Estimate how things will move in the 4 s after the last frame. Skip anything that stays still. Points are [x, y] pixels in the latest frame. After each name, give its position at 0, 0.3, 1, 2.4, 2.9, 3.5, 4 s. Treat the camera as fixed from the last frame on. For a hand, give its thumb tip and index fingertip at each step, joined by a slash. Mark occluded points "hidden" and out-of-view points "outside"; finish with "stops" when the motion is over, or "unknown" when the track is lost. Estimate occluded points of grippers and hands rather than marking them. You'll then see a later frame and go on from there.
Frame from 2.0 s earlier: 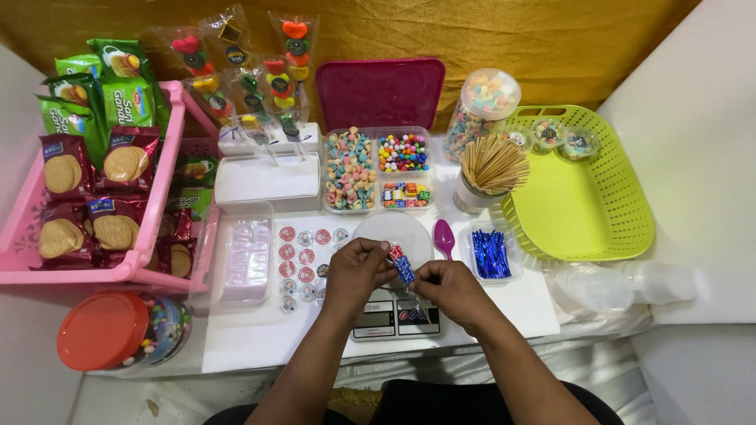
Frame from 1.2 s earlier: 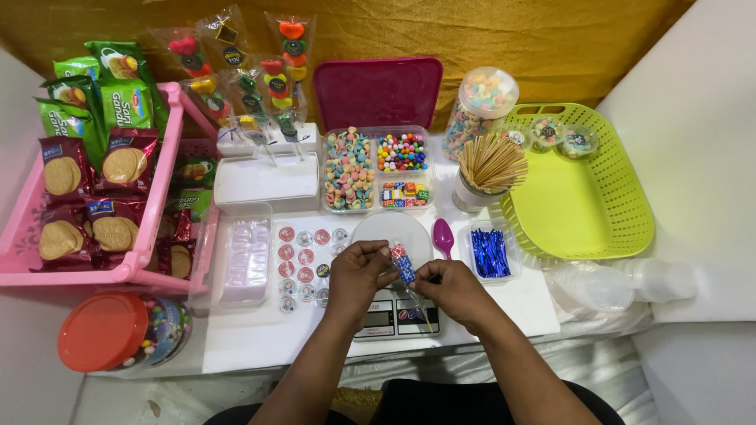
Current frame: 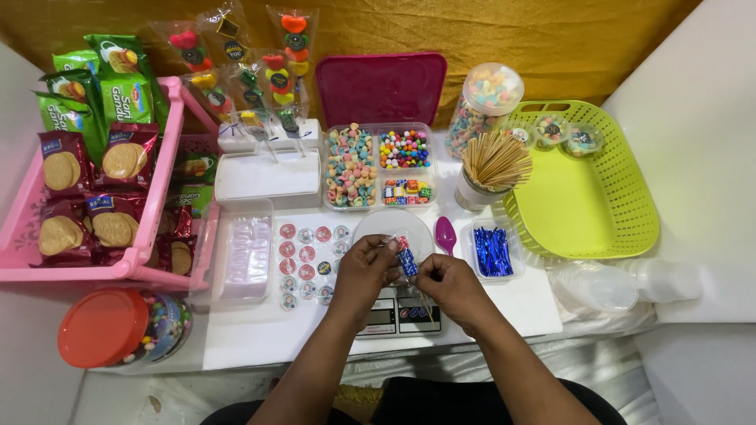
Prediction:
left hand: [395, 244]/[395, 244] [394, 244]/[391, 247] [415, 265]/[403, 261] [417, 272]/[406, 270] [410, 264]/[394, 258] [409, 250]/[404, 256] [410, 251]/[408, 256]

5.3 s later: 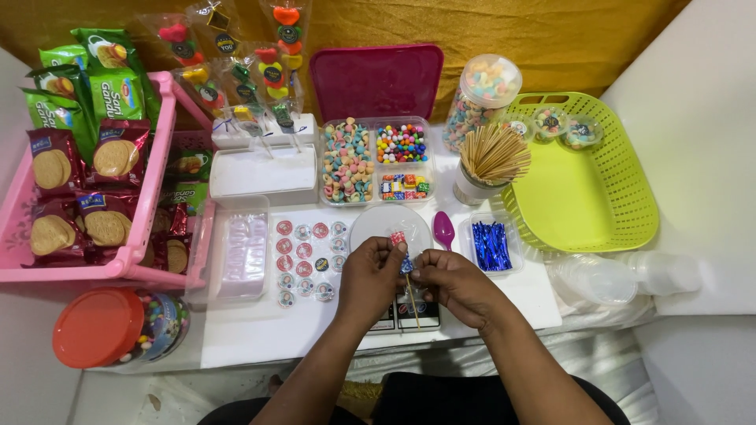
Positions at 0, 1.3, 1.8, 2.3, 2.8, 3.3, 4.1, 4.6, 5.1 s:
left hand: [403, 245]/[403, 254] [409, 245]/[401, 248] [411, 259]/[403, 234] [410, 268]/[406, 239] [410, 271]/[404, 237] [412, 267]/[402, 232] [403, 252]/[392, 226] [397, 248]/[401, 219] [400, 243]/[371, 208]
right hand: [411, 273]/[415, 270] [410, 276]/[416, 278] [408, 274]/[414, 276] [411, 277]/[412, 272] [416, 268]/[420, 259] [414, 274]/[408, 268] [411, 278]/[411, 275] [409, 289]/[407, 284] [409, 280]/[410, 279]

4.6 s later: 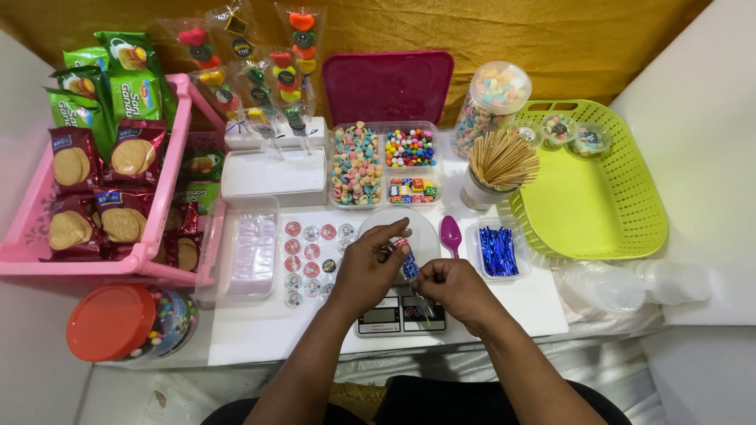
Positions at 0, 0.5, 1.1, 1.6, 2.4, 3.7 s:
red and blue candy skewer in clear wrapper: [410, 267] [414, 261] [415, 256] [416, 256] [407, 248] [406, 246]
left hand: [405, 250]/[409, 222] [407, 246]/[379, 210] [423, 268]/[416, 269] [420, 270]/[418, 273] [407, 262]/[409, 267] [408, 261]/[410, 266]
right hand: [415, 292]/[413, 287] [416, 283]/[416, 282] [417, 277]/[418, 276] [417, 282]/[435, 264] [492, 248]/[496, 237] [499, 245]/[502, 231]

